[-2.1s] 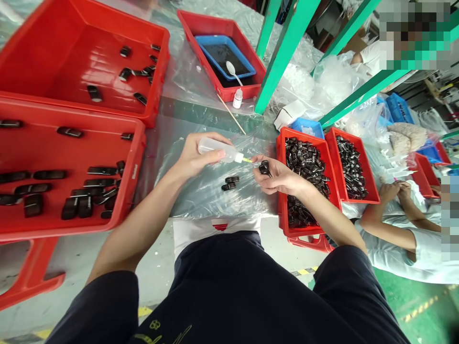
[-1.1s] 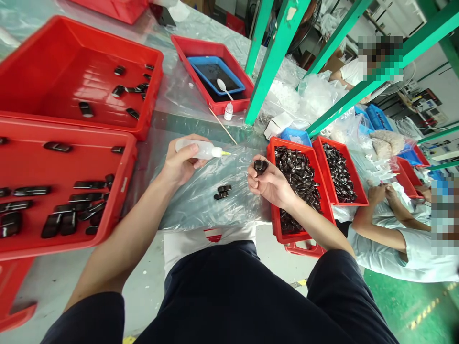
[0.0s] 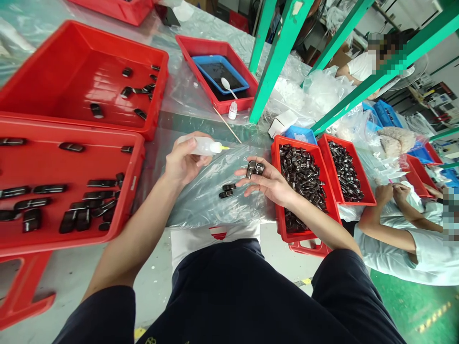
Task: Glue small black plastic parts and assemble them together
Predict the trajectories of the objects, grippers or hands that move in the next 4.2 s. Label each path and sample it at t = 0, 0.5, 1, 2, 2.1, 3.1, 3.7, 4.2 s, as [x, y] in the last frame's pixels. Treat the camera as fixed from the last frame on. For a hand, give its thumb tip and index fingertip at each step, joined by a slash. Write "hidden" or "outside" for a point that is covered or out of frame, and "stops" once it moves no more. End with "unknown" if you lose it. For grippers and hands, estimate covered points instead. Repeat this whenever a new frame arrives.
small black plastic parts: [255, 169] [245, 175] [241, 181] [230, 183] stops
small black plastic parts: hidden hidden hidden hidden hidden [305, 166] [247, 178] [246, 181]
left hand: [195, 138]/[211, 144] [191, 134]/[209, 141] [187, 129]/[207, 140] [187, 130]/[206, 142] [189, 131]/[207, 143] [188, 132]/[207, 140] [195, 125]/[208, 141] [194, 120]/[207, 141]
right hand: [247, 176]/[247, 161] [237, 184]/[239, 168] [238, 188]/[232, 178] [296, 170]/[297, 168] [289, 176]/[291, 168] [296, 165]/[298, 164] [248, 183]/[250, 178] [246, 186]/[248, 181]

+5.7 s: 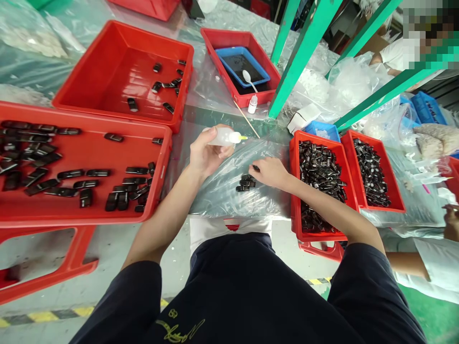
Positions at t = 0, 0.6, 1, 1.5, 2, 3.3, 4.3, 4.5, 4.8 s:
translucent glue bottle with yellow nozzle: [224, 137] [224, 137] [224, 137] [225, 137] [226, 138] [226, 138] [237, 150] stops
small black plastic parts: [256, 169] [260, 167] [259, 171] [269, 162] [270, 167] [270, 156] [275, 158] [270, 161] [267, 162]
left hand: [218, 114]/[229, 136] [219, 116]/[231, 135] [219, 118]/[232, 137] [221, 119]/[232, 137] [221, 122]/[233, 138] [223, 125]/[235, 137] [247, 149]/[246, 149] [250, 156]/[246, 150] [248, 156]/[245, 150]
right hand: [251, 167]/[257, 175] [257, 167]/[259, 162] [258, 175]/[257, 168] [259, 163]/[265, 167] [262, 156]/[264, 167] [268, 160]/[264, 156] [277, 158]/[271, 163] [273, 161]/[271, 167] [270, 163]/[265, 169]

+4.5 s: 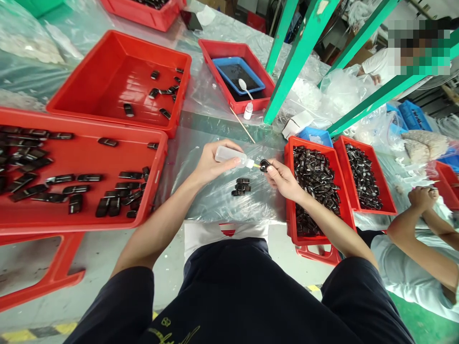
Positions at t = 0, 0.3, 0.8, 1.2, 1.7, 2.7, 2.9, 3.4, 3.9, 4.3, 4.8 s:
translucent glue bottle with yellow nozzle: [232, 157] [230, 156] [228, 156] [228, 156] [229, 159] [229, 162] [229, 162] [223, 152] [225, 154] stops
left hand: [244, 160]/[241, 155] [242, 161]/[240, 154] [241, 160]/[237, 155] [240, 160]/[238, 156] [242, 164]/[238, 158] [244, 168]/[238, 160] [244, 167]/[238, 159] [235, 152]/[232, 150] [238, 157]/[235, 153] stops
right hand: [267, 165]/[265, 172] [264, 167]/[260, 173] [262, 169]/[258, 173] [262, 168]/[258, 173] [262, 167]/[257, 173] [261, 165]/[258, 171] [261, 166]/[258, 171] [263, 168]/[257, 171] [261, 173]/[255, 173] stops

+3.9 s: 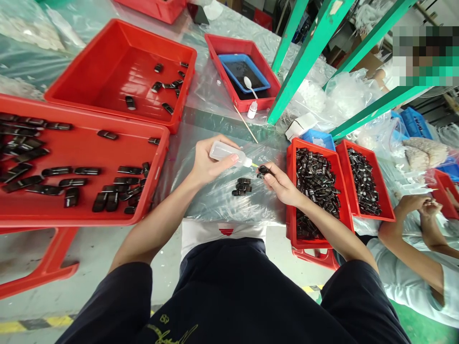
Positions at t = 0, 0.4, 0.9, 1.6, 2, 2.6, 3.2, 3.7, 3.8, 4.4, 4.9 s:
translucent glue bottle with yellow nozzle: [229, 154] [230, 155] [230, 155] [232, 159] [232, 158] [231, 153] [215, 134] [215, 132] [212, 130] stops
small black plastic parts: [264, 171] [264, 172] [264, 172] [263, 171] [263, 170] [265, 169] [268, 168] [243, 181] [243, 182] [244, 174] [244, 174]
left hand: [242, 158]/[238, 153] [243, 157]/[240, 155] [243, 157]/[240, 155] [245, 163]/[241, 157] [244, 163]/[241, 158] [243, 153]/[240, 152] [210, 116]/[221, 138] [205, 113]/[219, 135] [203, 112]/[219, 134] [197, 116]/[213, 132] [194, 116]/[212, 133]
right hand: [264, 174]/[257, 174] [264, 176]/[256, 174] [264, 176]/[256, 175] [264, 174]/[257, 175] [263, 174]/[257, 175] [265, 173]/[258, 172] [269, 168]/[264, 174] [240, 186]/[241, 179] [241, 189]/[241, 178] [310, 175]/[309, 169] [305, 175]/[305, 170]

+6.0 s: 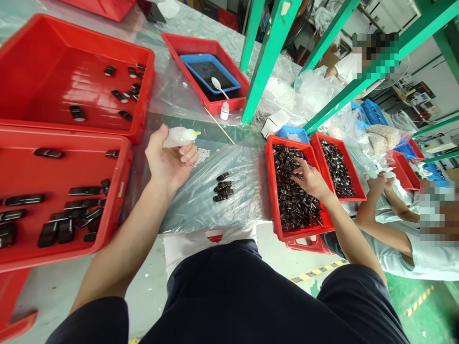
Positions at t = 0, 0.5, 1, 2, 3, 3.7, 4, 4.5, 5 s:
translucent glue bottle with yellow nozzle: [179, 137] [181, 137] [179, 138] [179, 136] [178, 136] [177, 136] [186, 141] [205, 158] [208, 159]
small black plastic parts: [297, 171] [293, 170] [276, 170] [244, 163] [248, 158] [246, 160] [251, 164] [247, 173] [247, 176]
left hand: [161, 123]/[181, 139] [163, 123]/[181, 141] [164, 121]/[180, 140] [162, 109]/[180, 139] [155, 106]/[181, 140] [158, 107]/[181, 142] [171, 113]/[190, 143] [213, 153]/[215, 158] [216, 156]/[217, 159]
right hand: [292, 177]/[293, 160] [294, 167]/[286, 166] [270, 164]/[272, 170] [240, 164]/[242, 167] [243, 159]/[245, 162] [238, 164]/[242, 162] [239, 173]/[241, 162] [237, 190]/[236, 175] [238, 192]/[236, 177]

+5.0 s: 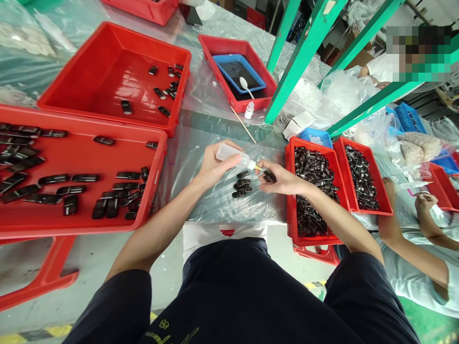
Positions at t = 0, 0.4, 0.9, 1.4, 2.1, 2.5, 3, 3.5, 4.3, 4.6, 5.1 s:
translucent glue bottle with yellow nozzle: [235, 157] [238, 164] [238, 165] [238, 166] [238, 172] [237, 172] [238, 170] [234, 164] [239, 170] stops
left hand: [243, 155]/[242, 157] [251, 168]/[245, 163] [251, 168]/[244, 163] [249, 171]/[246, 165] [252, 178]/[246, 168] [251, 177]/[247, 169] [252, 176]/[245, 168] [246, 167]/[243, 162] [254, 178]/[248, 170] stops
right hand: [259, 190]/[257, 176] [261, 194]/[257, 182] [262, 196]/[259, 184] [263, 196]/[257, 183] [263, 196]/[257, 183] [263, 196]/[256, 183] [263, 197]/[257, 183] [263, 194]/[261, 180] [260, 200]/[254, 187] stops

